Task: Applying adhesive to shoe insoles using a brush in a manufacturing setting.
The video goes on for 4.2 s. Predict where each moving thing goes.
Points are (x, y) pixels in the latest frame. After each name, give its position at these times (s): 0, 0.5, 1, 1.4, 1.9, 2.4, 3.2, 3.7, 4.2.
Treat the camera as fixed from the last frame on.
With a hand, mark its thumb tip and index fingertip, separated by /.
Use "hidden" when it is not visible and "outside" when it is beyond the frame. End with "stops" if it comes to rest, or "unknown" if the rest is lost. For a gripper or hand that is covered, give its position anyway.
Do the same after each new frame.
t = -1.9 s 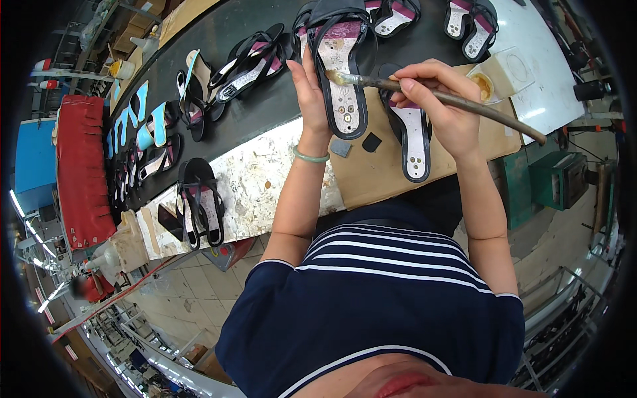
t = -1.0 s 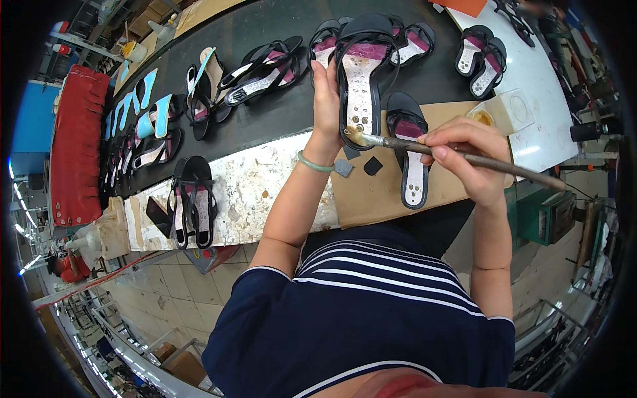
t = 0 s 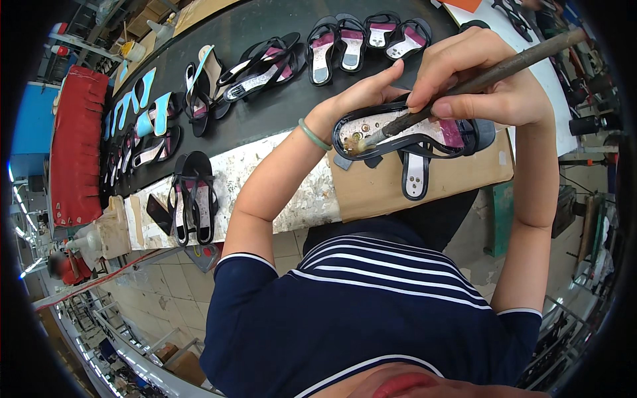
long wooden-handled glue brush: (468, 88) (475, 94) (493, 116) (503, 128) (504, 127) (475, 130) (473, 104) (501, 109) (403, 137)
black strappy sandal with white and purple insole: (410, 133) (410, 146) (407, 148) (405, 147) (397, 139) (385, 114) (365, 88) (319, 82) (232, 121)
left hand: (400, 61)/(429, 104) (408, 91)/(427, 107) (397, 73)/(422, 130) (387, 72)/(417, 125) (377, 71)/(414, 119) (343, 72)/(386, 86) (313, 78)/(357, 69) (272, 91)/(303, 69) (197, 141)/(219, 113)
right hand: (439, 115)/(422, 101) (451, 124)/(434, 111) (470, 134)/(455, 121) (479, 140)/(467, 127) (470, 132)/(460, 129) (442, 108)/(436, 108) (476, 98)/(467, 88) (522, 98)/(506, 79) (397, 142)/(394, 140)

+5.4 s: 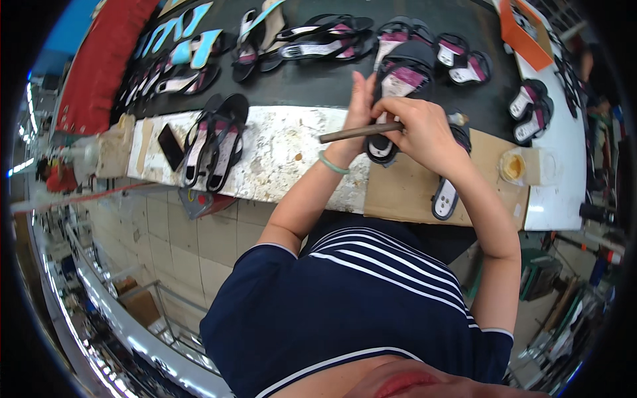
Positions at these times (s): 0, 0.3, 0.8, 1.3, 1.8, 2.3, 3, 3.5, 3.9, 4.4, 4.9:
long wooden-handled glue brush: (390, 126) (472, 111) (564, 192) (562, 227) (537, 193) (547, 206) (577, 219) (516, 158) (502, 143) (496, 136) (499, 135)
black strappy sandal with white and purple insole: (396, 95) (357, 110) (278, 144) stops
black strappy sandal with white and purple insole: (450, 50) (450, 50) (450, 50) (450, 50) (449, 51) (445, 39) (424, 56) (471, 102) (466, 97) stops
small black heel pad: (379, 145) (340, 148) (254, 188) stops
left hand: (352, 69)/(393, 69) (326, 89)/(365, 93) (247, 165)/(225, 155) (433, 69)/(420, 58) (450, 72)/(430, 49) (445, 43)/(424, 22) (398, 35)/(420, 42) (445, 79)/(474, 102) (444, 76)/(472, 93) stops
right hand: (386, 129)/(381, 113) (456, 108)/(457, 84) (602, 183)/(587, 161) (559, 215)/(557, 208) (529, 178)/(527, 176) (539, 190)/(535, 187) (578, 246)/(579, 237) (507, 137)/(510, 126) (499, 127)/(501, 116) (493, 118)/(498, 108) (495, 117)/(498, 109)

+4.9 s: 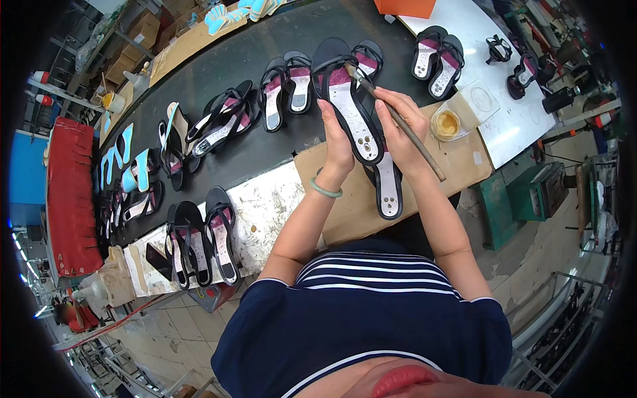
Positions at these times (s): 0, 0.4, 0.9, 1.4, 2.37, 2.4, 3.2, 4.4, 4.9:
long wooden-handled glue brush: (394, 116) (397, 114) (395, 115) (405, 111) (393, 117) (393, 118) (363, 132) (344, 163) (356, 176)
black strappy sandal with white and purple insole: (346, 102) (347, 102) (350, 103) (350, 104) (346, 99) (346, 100) (330, 92) (305, 94) (309, 97)
left hand: (318, 101)/(356, 94) (318, 101)/(358, 96) (316, 103)/(359, 95) (317, 105)/(362, 98) (311, 108)/(350, 91) (311, 108)/(350, 91) (310, 120)/(344, 101) (309, 137)/(331, 129) (362, 142)/(349, 125)
right hand: (381, 103)/(380, 93) (382, 102)/(381, 93) (376, 104)/(374, 93) (380, 102)/(375, 93) (381, 106)/(381, 97) (380, 106)/(380, 97) (352, 113)/(360, 101) (333, 138)/(340, 132) (347, 154)/(351, 145)

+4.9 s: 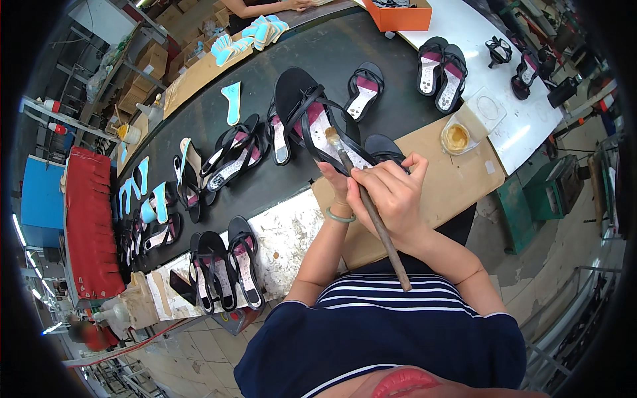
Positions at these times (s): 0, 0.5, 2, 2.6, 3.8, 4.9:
long wooden-handled glue brush: (366, 204) (389, 216) (501, 167) (375, 168) (504, 144) (520, 160)
black strappy sandal with white and purple insole: (318, 126) (323, 129) (308, 126) (323, 95) (309, 132) (336, 134)
left hand: (373, 164)/(359, 151) (315, 163)/(323, 138) (277, 132)/(309, 119) (323, 95)/(356, 74) (272, 144)/(298, 123) (297, 134)/(326, 120)
right hand: (356, 183)/(360, 175) (378, 196)/(379, 190) (486, 154)/(476, 156) (380, 168)/(357, 120) (486, 139)/(484, 136) (543, 169)/(533, 159)

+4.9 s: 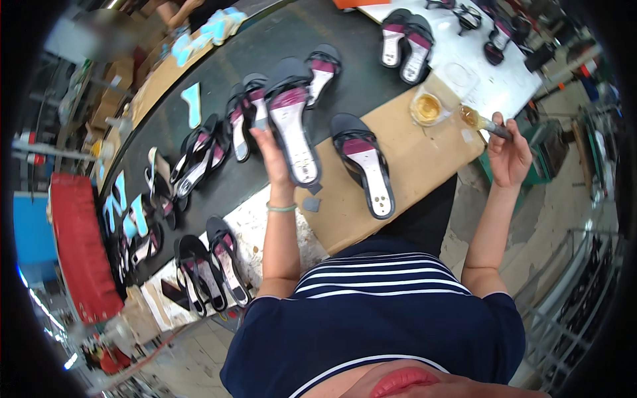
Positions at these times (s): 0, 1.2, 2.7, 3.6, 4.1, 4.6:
long wooden-handled glue brush: (493, 127) (377, 112) (383, 138) (392, 163) (388, 118) (371, 102)
black strappy sandal with white and purple insole: (292, 123) (311, 123) (299, 119) (297, 116) (317, 119) (328, 145)
left hand: (251, 130)/(279, 110) (264, 126)/(303, 105) (254, 128)/(287, 101) (249, 118)/(286, 96) (262, 105)/(318, 92) (296, 95)/(348, 107)
right hand: (519, 135)/(507, 125) (348, 109)/(341, 103) (357, 140)/(347, 135) (371, 167)/(362, 165) (369, 147)/(357, 149) (362, 145)/(346, 150)

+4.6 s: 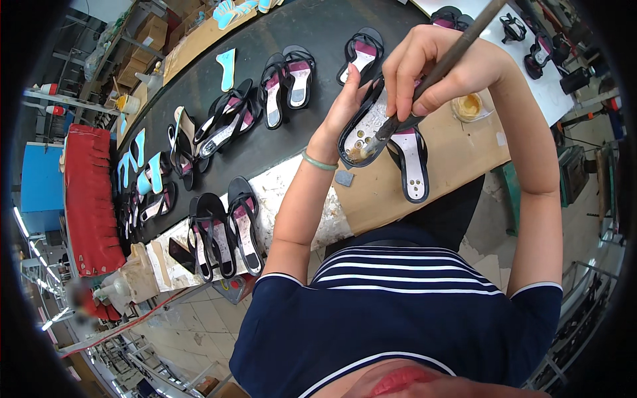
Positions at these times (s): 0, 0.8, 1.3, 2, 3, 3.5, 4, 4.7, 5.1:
long wooden-handled glue brush: (436, 76) (426, 75) (442, 70) (510, 62) (350, 141) (370, 158) (372, 155) (486, 105) (541, 126)
black strappy sandal with white and purple insole: (376, 117) (404, 125) (405, 124) (329, 92) (258, 118) (267, 109) (292, 107) (316, 58) (345, 60)
small gray heel pad: (343, 178) (343, 178) (343, 178) (343, 178) (315, 125) (339, 135) (350, 139) (446, 125) (446, 125)
left hand: (352, 62)/(400, 85) (362, 72)/(406, 103) (360, 75)/(407, 105) (275, 98)/(310, 82) (251, 120)/(282, 94) (277, 98)/(307, 72) (290, 98)/(323, 74) (307, 46)/(304, 50) (332, 51)/(313, 46)
right hand: (421, 114)/(406, 117) (428, 109)/(409, 109) (444, 98)/(427, 97) (538, 55)/(516, 55) (336, 126)/(325, 119) (358, 154)/(339, 141) (357, 144)/(354, 140) (476, 116)/(474, 115) (534, 106)/(520, 111)

